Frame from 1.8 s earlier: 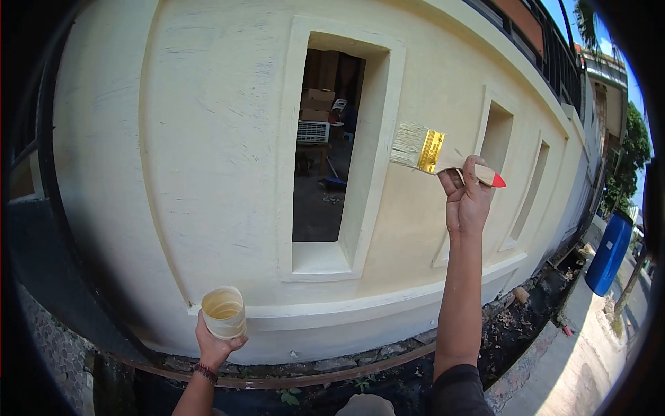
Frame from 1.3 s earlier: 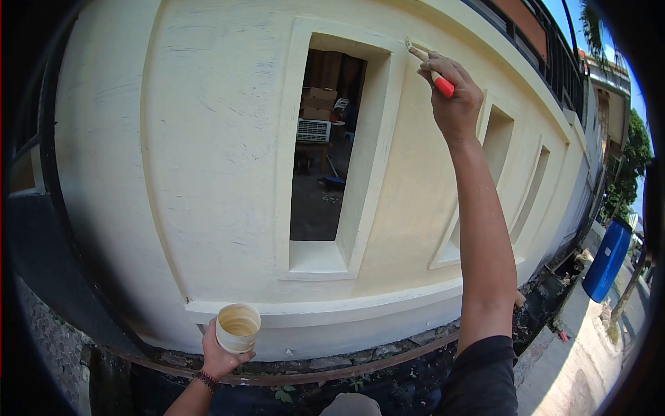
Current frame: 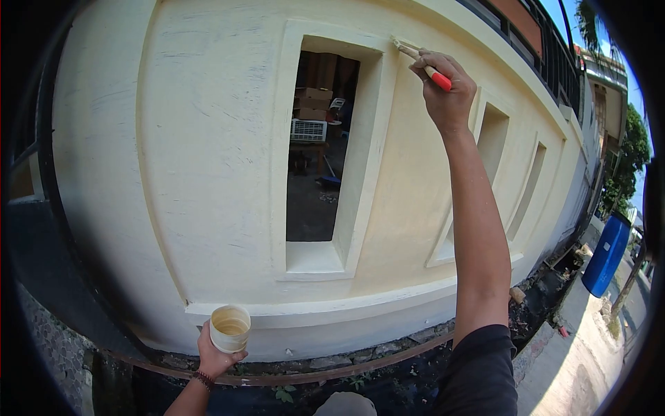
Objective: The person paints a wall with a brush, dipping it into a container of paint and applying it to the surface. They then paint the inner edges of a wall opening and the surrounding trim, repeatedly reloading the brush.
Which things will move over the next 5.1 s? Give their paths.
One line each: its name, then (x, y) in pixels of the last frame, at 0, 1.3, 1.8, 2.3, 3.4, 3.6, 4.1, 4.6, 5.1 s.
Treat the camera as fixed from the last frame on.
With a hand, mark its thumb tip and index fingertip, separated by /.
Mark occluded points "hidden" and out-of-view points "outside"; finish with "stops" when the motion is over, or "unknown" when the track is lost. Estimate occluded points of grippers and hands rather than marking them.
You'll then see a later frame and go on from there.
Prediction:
wooden paintbrush with red tip: (419, 59) (413, 94) (400, 113) (397, 106) (383, 197) (396, 157) (378, 205) (394, 125) (391, 201)
right hand: (425, 71)/(420, 64) (421, 110)/(417, 104) (401, 136)/(395, 131) (395, 131)/(392, 128) (383, 219)/(381, 221) (393, 185)/(392, 186) (376, 232)/(376, 234) (392, 147)/(390, 146) (386, 229)/(384, 231)

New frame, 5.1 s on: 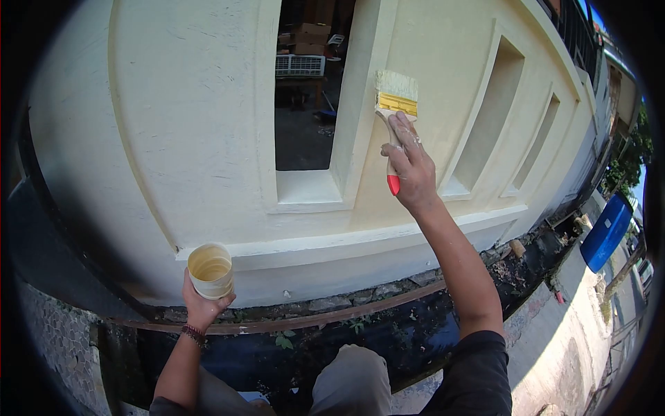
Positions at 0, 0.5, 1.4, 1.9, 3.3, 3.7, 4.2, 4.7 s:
wooden paintbrush with red tip: (396, 116) (369, 188) (370, 158) (370, 178) (383, 245) (382, 252) (385, 240) (368, 214)
right hand: (389, 149)/(388, 151) (365, 214)/(366, 214) (366, 190)/(367, 191) (369, 207)/(372, 209) (416, 244)/(401, 243) (423, 247)/(403, 250) (390, 243)/(391, 236) (367, 220)/(370, 209)

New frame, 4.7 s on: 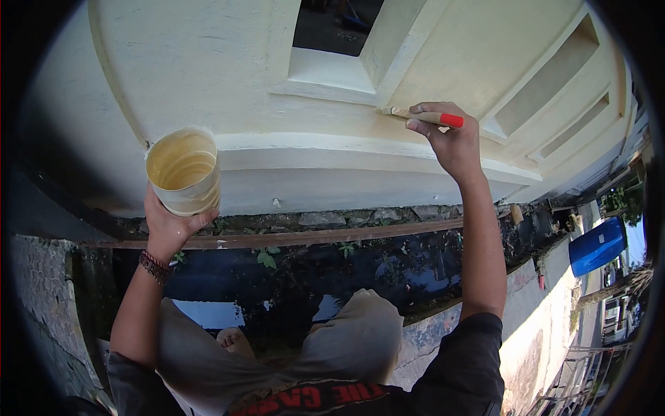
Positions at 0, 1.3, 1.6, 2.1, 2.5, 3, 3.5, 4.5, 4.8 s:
wooden paintbrush with red tip: (414, 115) (443, 79) (428, 90) (427, 86) (454, 61) (466, 45) outside hidden hidden
plastic cup of cream paint: (184, 171) (185, 168) (182, 167) (181, 168) (180, 168) (179, 167) (178, 166) (154, 169) (164, 166)
right hand: (411, 123)/(418, 110) (438, 81)/(448, 74) (429, 95)/(437, 82) (426, 93)/(434, 81) (448, 65)/(460, 54) (467, 45)/(481, 41) outside unknown

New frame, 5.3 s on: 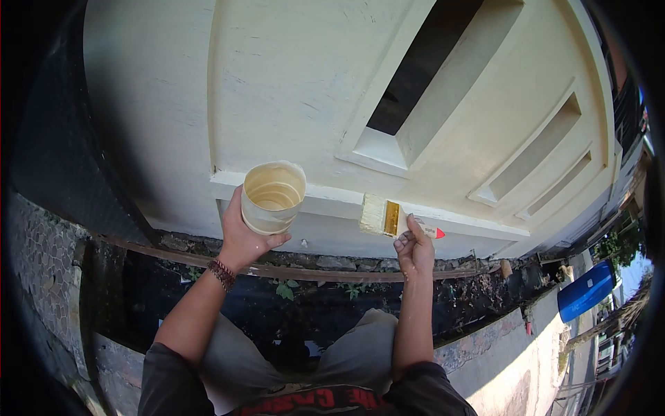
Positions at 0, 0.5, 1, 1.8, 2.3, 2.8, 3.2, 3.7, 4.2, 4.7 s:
wooden paintbrush with red tip: (400, 220) (376, 218) (369, 212) (361, 206) (360, 184) (371, 186) (372, 188) (371, 179) (386, 187) (389, 193)
plastic cup of cream paint: (272, 197) (258, 194) (256, 195) (245, 198) (243, 197) hidden hidden hidden (249, 195) (247, 195)
left hand: (291, 236)/(264, 187) (275, 232)/(250, 185) (273, 230)/(249, 186) (268, 236)/(241, 192) (268, 236)/(239, 193) unknown
right hand: (413, 216)/(410, 217) (385, 223)/(389, 217) (376, 220)/(385, 212) (369, 217)/(375, 211) (367, 192)/(373, 188) (378, 196)/(383, 193) (379, 197)/(385, 195) (375, 190)/(382, 187) (389, 194)/(396, 193) (390, 202)/(398, 201)

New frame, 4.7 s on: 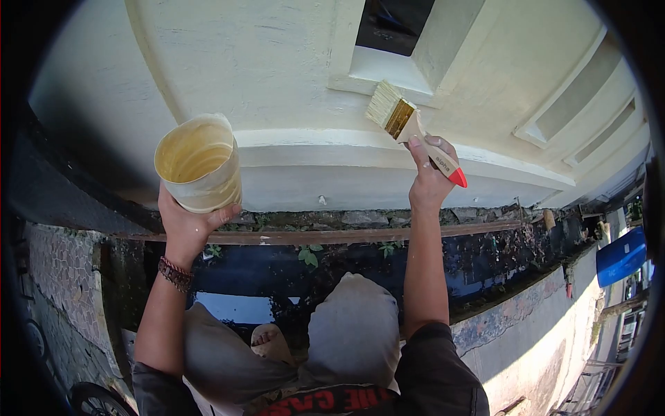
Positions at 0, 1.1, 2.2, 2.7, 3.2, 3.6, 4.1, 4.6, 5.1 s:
wooden paintbrush with red tip: (409, 128) (419, 121) (381, 115) (378, 107) (349, 110) (350, 113) (447, 134) (341, 118) (320, 145)
plastic cup of cream paint: (198, 163) hidden (184, 167) (185, 167) (187, 167) (188, 166) (196, 168) (186, 168) (198, 159)
right hand: (412, 140)/(424, 138) (403, 137)/(407, 128) (367, 132)/(364, 120) (369, 121)/(365, 115) (333, 133)/(333, 129) (333, 138)/(333, 132) (435, 142)/(445, 145) (329, 136)/(326, 131) (312, 166)/(312, 161)

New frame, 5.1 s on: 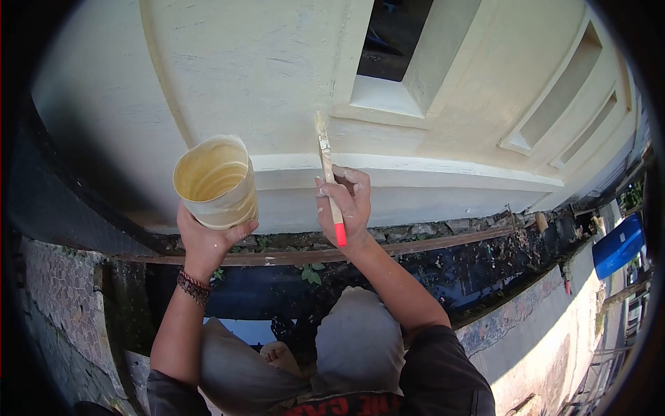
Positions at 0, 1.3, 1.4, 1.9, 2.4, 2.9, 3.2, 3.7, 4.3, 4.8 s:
wooden paintbrush with red tip: (327, 168) (371, 92) (423, 73) (377, 114) (302, 155) (269, 188) (266, 200) (268, 191) (270, 204) (262, 188)
plastic cup of cream paint: (216, 182) (259, 181) (260, 181) (267, 179) (260, 181) (251, 199) (249, 206) (248, 206) (258, 205) (253, 191)
left hand: (258, 223)/(217, 176) (273, 217)/(234, 171) (272, 217)/(236, 172) (277, 214)/(239, 165) (266, 210)/(228, 168) (264, 208)/(215, 171) (266, 209)/(211, 176) (269, 211)/(211, 174) (274, 219)/(222, 173) (277, 233)/(234, 167)
right hand: (320, 188)/(322, 183) (412, 73)/(393, 72) (472, 76)/(450, 60) (416, 92)/(407, 94) (316, 136)/(337, 129) (256, 196)/(280, 168) (252, 217)/(274, 186) (269, 215)/(264, 182) (289, 217)/(277, 193) (295, 204)/(276, 190)

